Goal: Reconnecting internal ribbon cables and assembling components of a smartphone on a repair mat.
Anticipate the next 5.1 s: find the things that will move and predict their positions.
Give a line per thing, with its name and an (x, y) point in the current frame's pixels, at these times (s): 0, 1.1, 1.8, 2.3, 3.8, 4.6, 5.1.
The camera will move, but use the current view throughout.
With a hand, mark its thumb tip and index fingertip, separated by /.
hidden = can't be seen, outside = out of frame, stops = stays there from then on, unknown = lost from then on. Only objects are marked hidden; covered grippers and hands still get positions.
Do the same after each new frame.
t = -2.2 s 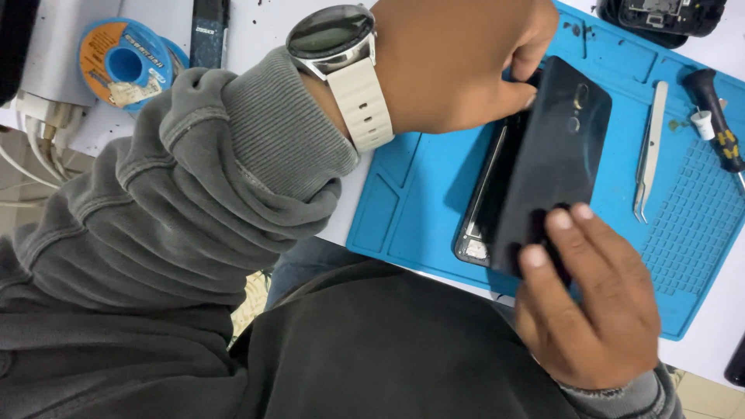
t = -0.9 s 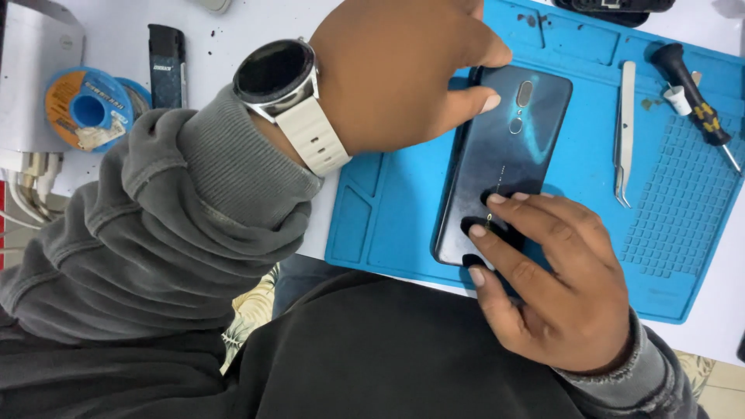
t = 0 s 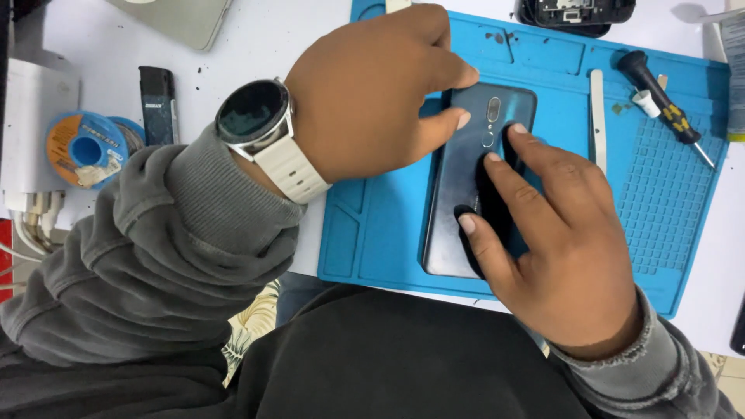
dark blue Oppo back cover: (480, 182) (496, 183) (608, 140) (632, 111) (650, 106) (615, 127) (625, 112)
Oppo phone body: (473, 182) (494, 183) (580, 139) (574, 105) (573, 132) (557, 121) (559, 126)
left hand: (463, 114)/(464, 77) (463, 167)/(480, 62) (629, 154)/(651, 54) (577, 36)/(608, 7) (553, 34)/(641, 49) (530, 27)/(630, 50) (563, 44)/(624, 29)
right hand: (468, 219)/(490, 158) (518, 178)/(532, 116) (636, 145)/(713, 37) (628, 181)/(654, 66) (617, 195)/(691, 70) (590, 186)/(649, 73) (593, 196)/(665, 74)

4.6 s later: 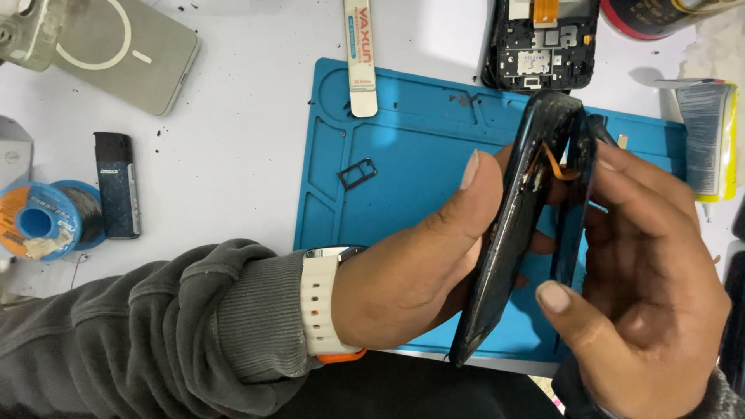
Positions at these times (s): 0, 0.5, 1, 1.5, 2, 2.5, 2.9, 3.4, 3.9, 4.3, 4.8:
dark blue Oppo back cover: (575, 221) (583, 211) (555, 224) (546, 226) (556, 229) (574, 217) (588, 222) (609, 221) (602, 217) (579, 222) (564, 229)
Oppo phone body: (514, 227) (516, 236) (515, 231) (530, 227) (543, 227) (550, 224) (539, 221) (545, 225) (545, 231) stops
left hand: (481, 156)/(587, 150) (510, 186)/(580, 133) (506, 189)/(570, 127) (519, 203)/(551, 127) (536, 222)/(555, 129) (536, 211)/(560, 125) (522, 208)/(552, 121) (528, 216)/(559, 123) (531, 223)/(563, 129) (534, 224)/(565, 124) (541, 225)/(565, 129)
right hand: (552, 278)/(606, 172) (554, 292)/(620, 176) (521, 295)/(590, 186) (501, 300)/(588, 192) (510, 312)/(594, 194) (542, 315)/(607, 196) (572, 309)/(609, 186) (569, 313)/(638, 194) (560, 305)/(631, 201) (540, 292)/(611, 189) (522, 303)/(602, 193)

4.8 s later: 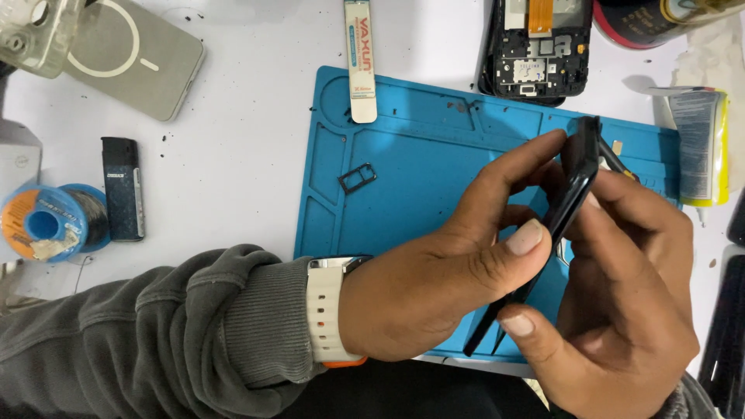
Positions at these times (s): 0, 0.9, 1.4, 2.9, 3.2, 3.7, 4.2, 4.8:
dark blue Oppo back cover: (556, 233) (536, 254) (516, 242) (548, 313) (517, 264) (575, 254) (568, 208) (612, 180)
Oppo phone body: (544, 233) (524, 253) (511, 242) (548, 313) (517, 264) (575, 254) (568, 208) (612, 180)
left hand: (531, 229)/(557, 137) (541, 218)/(580, 162) (552, 234)/(566, 159) (553, 241)/(576, 210) (518, 163)/(526, 137) (566, 234)/(579, 201) (561, 188)/(579, 153) (574, 239)/(536, 308)
right hand: (517, 305)/(594, 198) (516, 285)/(600, 195) (494, 283)/(595, 177) (649, 284)/(636, 241) (548, 287)/(541, 316) (628, 268)/(586, 296) (550, 291)/(539, 324) (665, 217)/(566, 208)

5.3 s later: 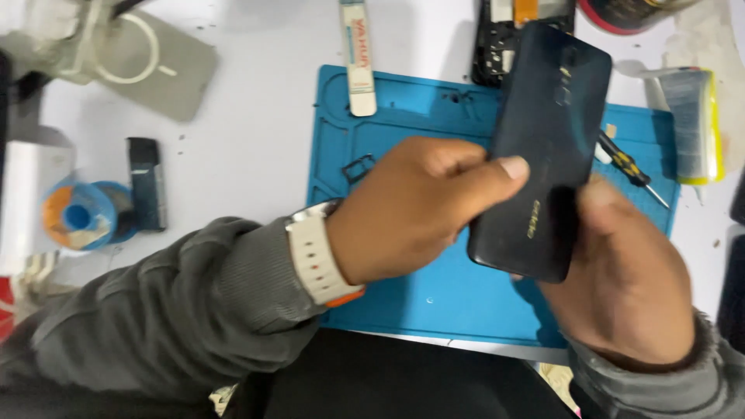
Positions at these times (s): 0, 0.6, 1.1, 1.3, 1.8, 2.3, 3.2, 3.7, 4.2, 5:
dark blue Oppo back cover: (541, 151) (581, 176) (594, 170) (560, 199) (522, 219) (521, 228) (491, 196) (486, 217) (494, 220) (494, 202)
Oppo phone body: (541, 151) (581, 176) (594, 170) (560, 199) (522, 219) (521, 228) (491, 196) (486, 217) (494, 220) (494, 202)
small black SIM tray: (359, 168) (369, 164) (448, 88) hidden hidden hidden (613, 207) (627, 212) (618, 211) (569, 204)
left hand: (522, 168)/(448, 214) (361, 166)/(337, 160) (454, 103)/(439, 116) (486, 165)/(517, 176) (504, 152)/(520, 196) (511, 170)/(524, 206) (527, 182)/(520, 149) (553, 242)/(518, 146) (554, 253)/(531, 152) (537, 246)/(495, 134)
right hand: (590, 189)/(528, 197) (621, 188)/(575, 145) (640, 190)/(605, 153) (613, 213)/(582, 184) (603, 215)/(561, 204) (550, 214)/(536, 178) (646, 193)/(640, 181) (632, 223)/(663, 204) (604, 248)/(646, 203) (571, 208)/(590, 210)

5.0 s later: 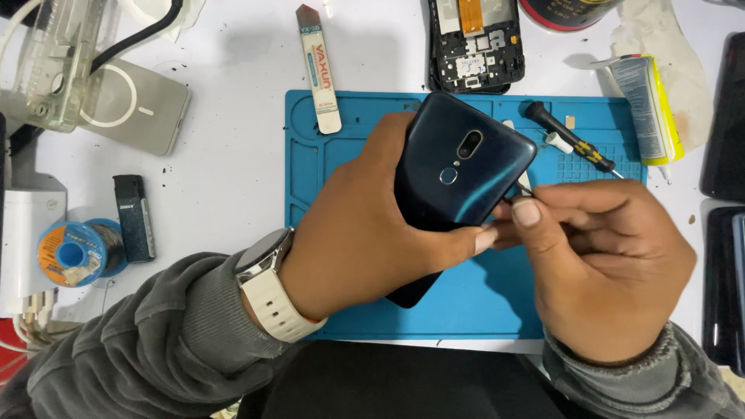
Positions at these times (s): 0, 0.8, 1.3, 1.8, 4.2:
dark blue Oppo back cover: (448, 198) (449, 201) (463, 203) (461, 200) hidden
Oppo phone body: (448, 198) (449, 201) (463, 203) (461, 200) hidden
phone frame with orange ribbon cable: (475, 40) (475, 40) (475, 40) (475, 40) (514, 30)
left hand: (488, 234)/(445, 134) (485, 249)/(451, 133) (481, 256)/(451, 146) (443, 266)/(500, 181) (545, 48)/outside
right hand: (523, 196)/(542, 196) (537, 202)/(564, 167) (511, 207)/(506, 219) (545, 182)/(525, 196) (606, 183)/(596, 152)

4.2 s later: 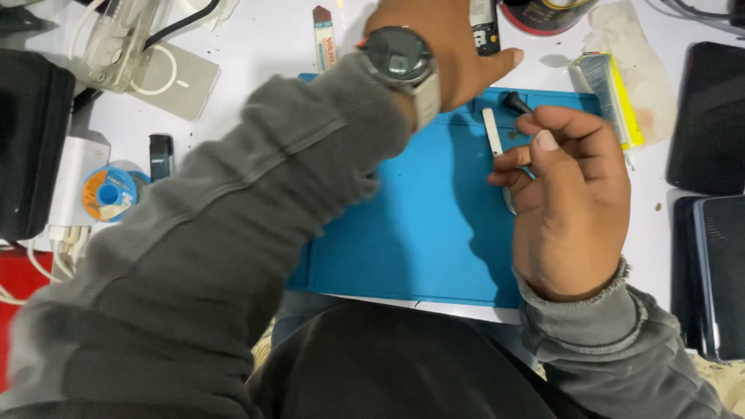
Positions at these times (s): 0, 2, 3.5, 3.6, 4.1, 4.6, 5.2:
phone frame with orange ribbon cable: (483, 26) (411, 175) (454, 91) (450, 85) (441, 115) (377, 53) (383, 55)
left hand: (518, 48)/outside (280, 5)/(311, 28) (388, 72)/(418, 99) (385, 67)/(406, 90) (406, 95)/(440, 106) (338, 21)/(368, 19) (337, 24)/(370, 13)
right hand: (545, 139)/(542, 119) (441, 182)/(470, 120) (546, 65)/(522, 44) (538, 70)/(533, 50) (514, 87)/(514, 60) (409, 261)/(445, 158) (414, 251)/(450, 168)

